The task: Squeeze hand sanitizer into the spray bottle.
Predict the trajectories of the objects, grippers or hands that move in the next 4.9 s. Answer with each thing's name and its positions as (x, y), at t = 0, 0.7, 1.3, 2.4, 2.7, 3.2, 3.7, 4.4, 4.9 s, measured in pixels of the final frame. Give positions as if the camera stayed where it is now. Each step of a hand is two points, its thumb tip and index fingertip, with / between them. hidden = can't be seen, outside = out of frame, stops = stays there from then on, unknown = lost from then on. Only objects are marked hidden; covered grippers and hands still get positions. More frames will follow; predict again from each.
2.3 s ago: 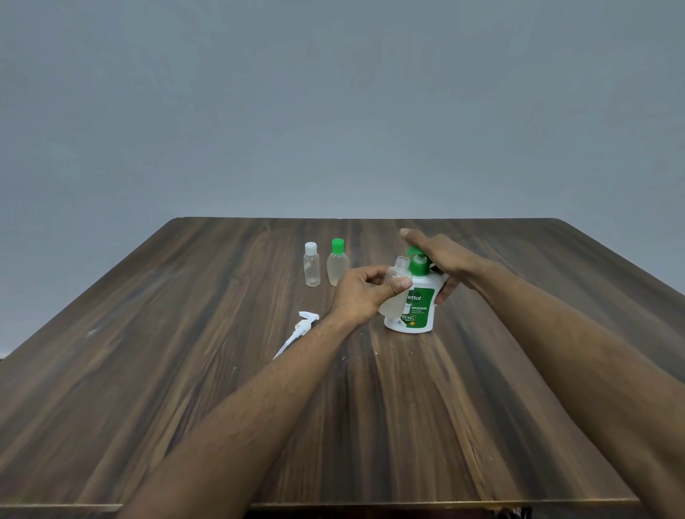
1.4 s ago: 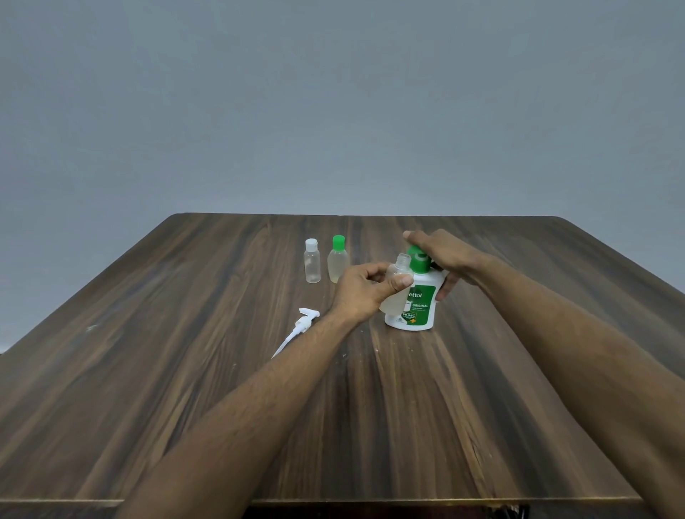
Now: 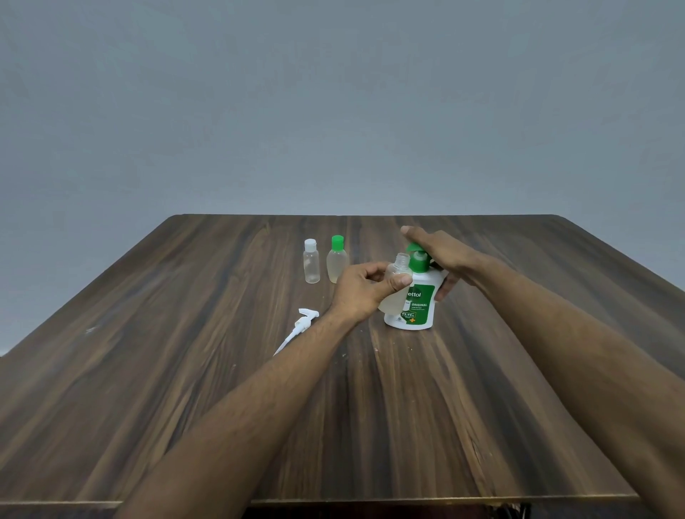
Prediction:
right hand: (401, 228)/(406, 267) (398, 228)/(405, 267) (400, 231)/(405, 267) (403, 230)/(405, 266) (403, 233)/(405, 267) (402, 229)/(406, 268) (413, 248)/(410, 265) (408, 243)/(409, 260) (408, 245)/(409, 259)

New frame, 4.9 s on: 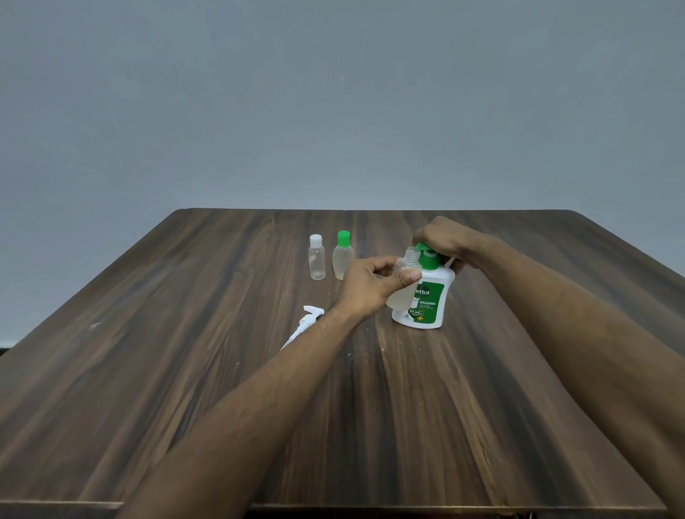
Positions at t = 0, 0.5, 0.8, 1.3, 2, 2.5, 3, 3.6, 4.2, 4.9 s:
right hand: (416, 241)/(418, 256) (417, 243)/(420, 256) (406, 234)/(416, 250) stops

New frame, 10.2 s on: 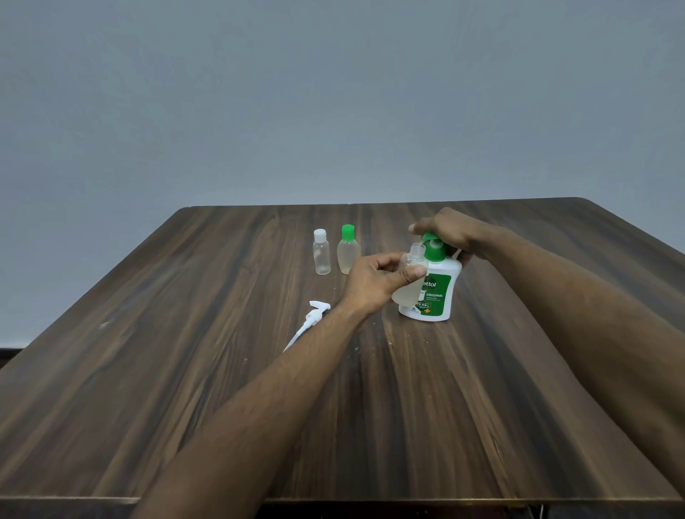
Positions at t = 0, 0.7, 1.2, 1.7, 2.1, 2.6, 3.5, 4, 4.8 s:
right hand: (408, 228)/(420, 246) (409, 229)/(422, 247) (405, 224)/(420, 245) (400, 214)/(419, 243) (405, 228)/(422, 247) (407, 230)/(422, 247) (401, 214)/(418, 242) stops

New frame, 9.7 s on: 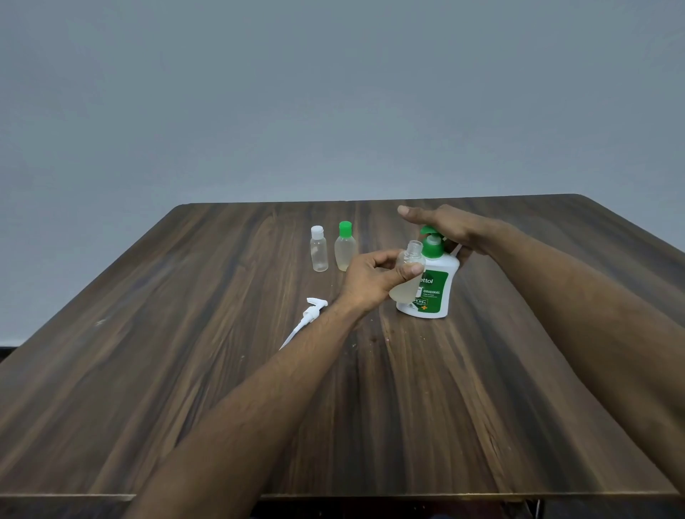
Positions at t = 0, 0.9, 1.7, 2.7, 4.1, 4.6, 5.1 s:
right hand: (397, 207)/(417, 241) (403, 224)/(420, 243) (396, 209)/(417, 241) (398, 217)/(418, 245) (398, 214)/(418, 242) (397, 212)/(418, 242) (397, 208)/(415, 243)

